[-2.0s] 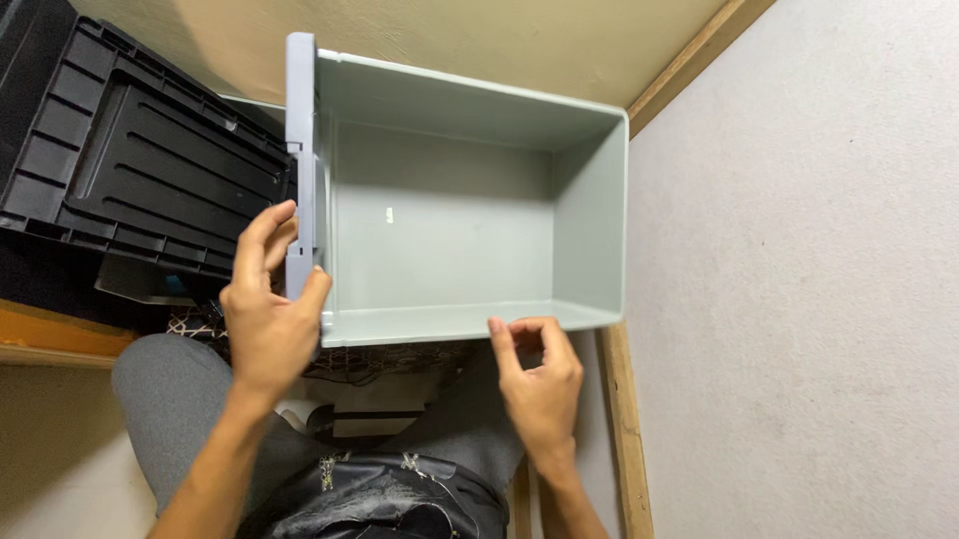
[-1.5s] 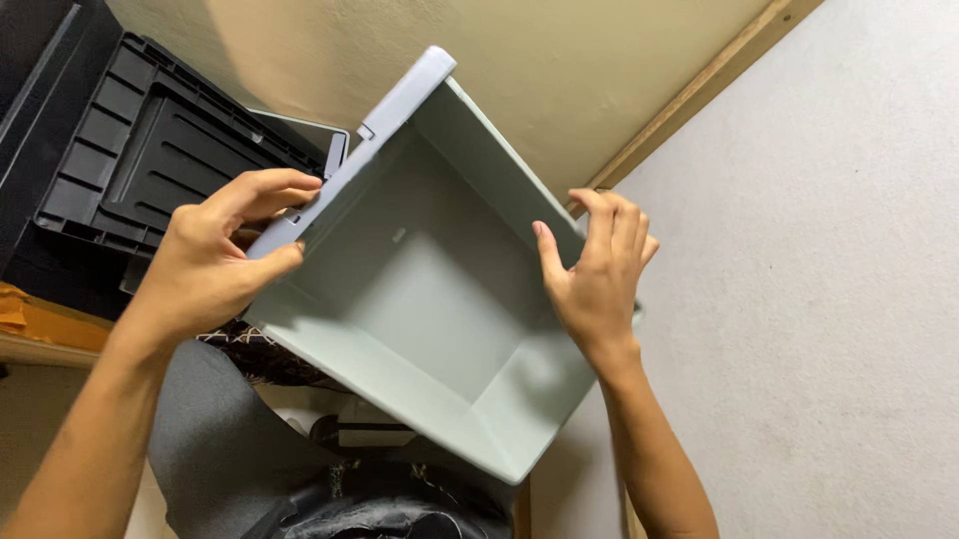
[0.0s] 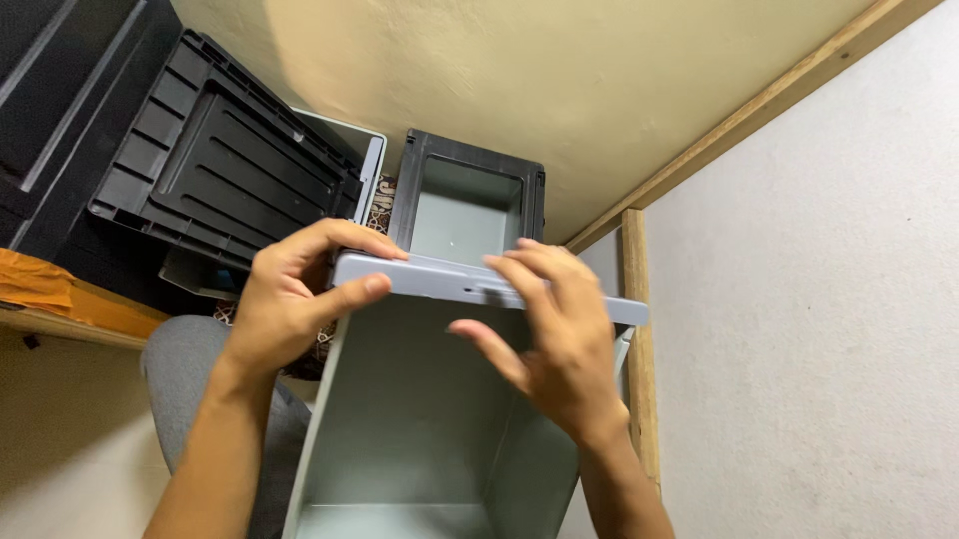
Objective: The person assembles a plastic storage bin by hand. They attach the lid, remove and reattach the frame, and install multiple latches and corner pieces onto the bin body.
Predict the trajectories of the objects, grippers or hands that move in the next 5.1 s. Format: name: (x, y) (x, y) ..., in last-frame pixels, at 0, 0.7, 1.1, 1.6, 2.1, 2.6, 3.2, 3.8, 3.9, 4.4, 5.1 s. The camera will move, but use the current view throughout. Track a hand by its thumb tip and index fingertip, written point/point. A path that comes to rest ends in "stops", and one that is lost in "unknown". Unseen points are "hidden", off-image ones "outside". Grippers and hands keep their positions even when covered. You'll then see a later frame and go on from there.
pale green plastic bin: (442, 412) (433, 395) (437, 393) (415, 386) (414, 386) (413, 379) (430, 363) (430, 391) (431, 394) (409, 395) (350, 403)
blue-grey plastic front panel: (487, 289) (482, 263) (479, 272) (434, 253) (410, 240) (401, 220) (398, 212) (416, 217) (422, 215) (426, 211) (370, 217)
left hand: (384, 284)/(385, 256) (377, 312)/(334, 245) (359, 293)/(311, 250) (306, 273)/(284, 242) (378, 267)/(357, 216) (464, 227)/(447, 206) (445, 220)/(436, 191) (439, 275)/(404, 198) (458, 300)/(403, 206) (375, 312)/(373, 252) (238, 308)/(268, 256)
right hand: (470, 326)/(507, 272) (425, 260)/(451, 232) (414, 280)/(438, 246) (538, 309)/(582, 269) (531, 320)/(531, 298) (532, 334)/(536, 310) (554, 334)/(547, 274) (529, 340)/(524, 303) (515, 349)/(515, 309) (490, 368)/(488, 323) (462, 278)/(470, 227)

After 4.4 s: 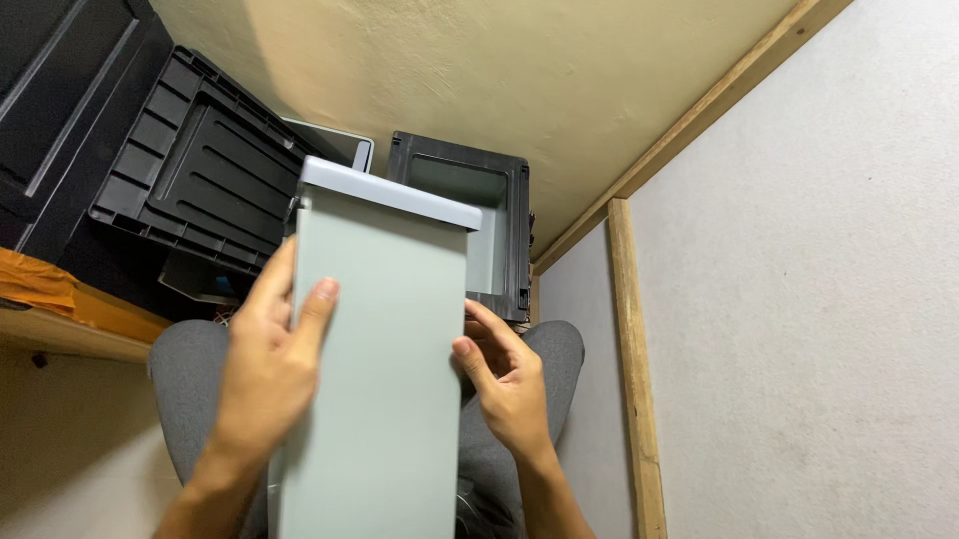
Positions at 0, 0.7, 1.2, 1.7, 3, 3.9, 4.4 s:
pale green plastic bin: (375, 367) (318, 376) (330, 399) (334, 413) (415, 406) (409, 402) (407, 399)
blue-grey plastic front panel: (387, 193) (333, 200) (362, 242) (358, 250) (414, 278) (404, 280) (404, 278)
left hand: (336, 286)/(336, 232) (208, 285)/(239, 240) (250, 282)/(242, 242) (308, 310)/(309, 241) (258, 322)/(300, 266) (235, 323)/(292, 276) (242, 323)/(285, 276)
right hand: (455, 342)/(456, 303) (424, 257)/(431, 209) (439, 291)/(441, 245) (440, 299)/(445, 257) (588, 328)/(548, 278) (587, 327)/(546, 282) (586, 308)/(546, 270)

